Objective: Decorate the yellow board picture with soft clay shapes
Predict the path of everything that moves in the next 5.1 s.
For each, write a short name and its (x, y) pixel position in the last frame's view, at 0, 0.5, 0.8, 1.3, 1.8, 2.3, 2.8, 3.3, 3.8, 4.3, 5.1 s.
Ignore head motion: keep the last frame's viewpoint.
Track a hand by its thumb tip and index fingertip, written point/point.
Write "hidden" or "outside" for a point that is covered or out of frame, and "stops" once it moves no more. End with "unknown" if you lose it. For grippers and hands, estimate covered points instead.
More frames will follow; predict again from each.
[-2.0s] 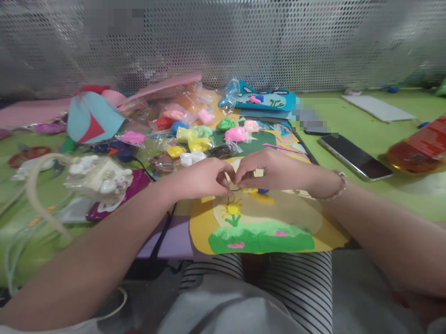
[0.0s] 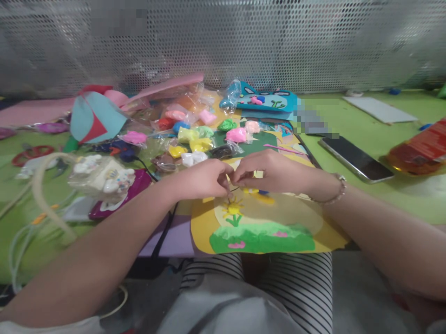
thin black clay strip: (230, 193) (230, 187) (230, 188) (229, 191) (229, 200) (231, 202) stops
left hand: (224, 195)/(233, 190) (229, 190)/(234, 177) (229, 190)/(237, 168) (227, 192)/(236, 174) (221, 198)/(235, 187) (230, 206)/(238, 190) (227, 207)/(236, 194) (223, 206)/(233, 195) (224, 205)/(232, 196) (217, 204)/(229, 198) (223, 210)/(224, 200)
right hand: (242, 182)/(235, 187) (245, 177)/(239, 176) (239, 184)/(237, 185) (240, 186)/(239, 192) (240, 193)/(236, 199) (238, 193)/(237, 199) (238, 196)/(235, 201) (239, 197)/(234, 204) stops

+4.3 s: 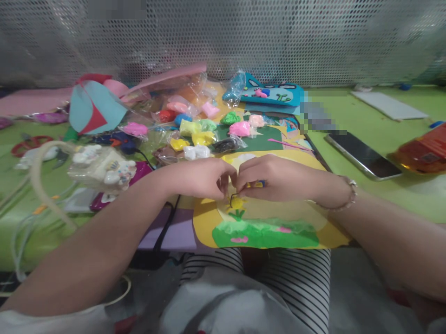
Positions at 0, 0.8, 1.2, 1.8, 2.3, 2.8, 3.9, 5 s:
left hand: (219, 198)/(231, 193) (226, 205)/(227, 195) (226, 198)/(227, 195) (225, 199)/(233, 200) (226, 199)/(234, 200) (227, 199)/(233, 198) (230, 202)/(234, 202) (227, 202)/(235, 206)
right hand: (243, 193)/(237, 200) (244, 194)/(237, 200) (247, 195)/(241, 202) (250, 196)/(244, 205) (249, 195)/(246, 204) (248, 197)/(246, 205) (259, 196)/(256, 207) (258, 200)/(252, 210)

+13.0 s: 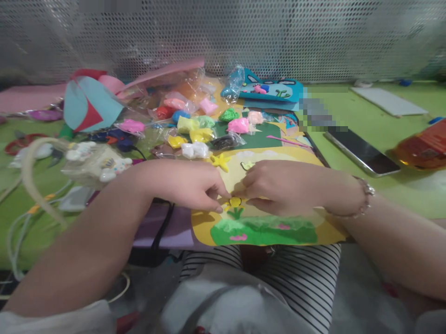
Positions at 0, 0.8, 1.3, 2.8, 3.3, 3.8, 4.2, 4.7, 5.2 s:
bag of black clay: (225, 142) (225, 142) (225, 142) (225, 142) (225, 142) (238, 139) (242, 133) (245, 137) (243, 142)
right hand: (251, 202)/(244, 208) (247, 205)/(232, 204) (246, 203)/(237, 202) unknown

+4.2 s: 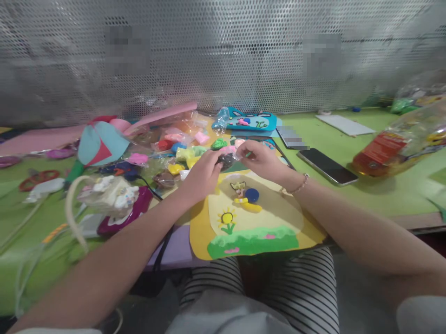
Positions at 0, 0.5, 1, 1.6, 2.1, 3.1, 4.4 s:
yellow picture board: (252, 212) (252, 212) (252, 212) (252, 212) (252, 212) (252, 212) (251, 187)
bag of black clay: (227, 161) (230, 164) (229, 168) (217, 165) (217, 166) (212, 163) hidden
left hand: (220, 164)/(226, 154) (222, 165)/(230, 160) (225, 167)/(233, 162) (210, 166)/(213, 164) (209, 173)/(211, 169) (206, 173)/(201, 165) (201, 165)/(204, 158)
right hand: (241, 158)/(238, 159) (241, 158)/(236, 160) (238, 158)/(247, 167) (235, 160)/(241, 159) (239, 157)/(240, 157) (253, 158)/(251, 163) (258, 142)/(253, 140)

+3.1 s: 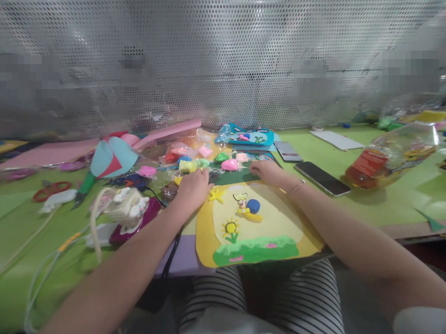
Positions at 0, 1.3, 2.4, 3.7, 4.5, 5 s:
yellow picture board: (255, 221) (253, 197) (244, 186) stops
left hand: (210, 184)/(205, 177) (206, 177)/(208, 170) (199, 174)/(204, 160) (212, 177)/(219, 172) (211, 175)/(218, 173) (224, 182)/(225, 184)
right hand: (254, 171)/(251, 175) (257, 156)/(253, 154) (252, 158)/(248, 160) (237, 183)/(230, 173) (236, 184)/(232, 176) (236, 189)/(227, 178)

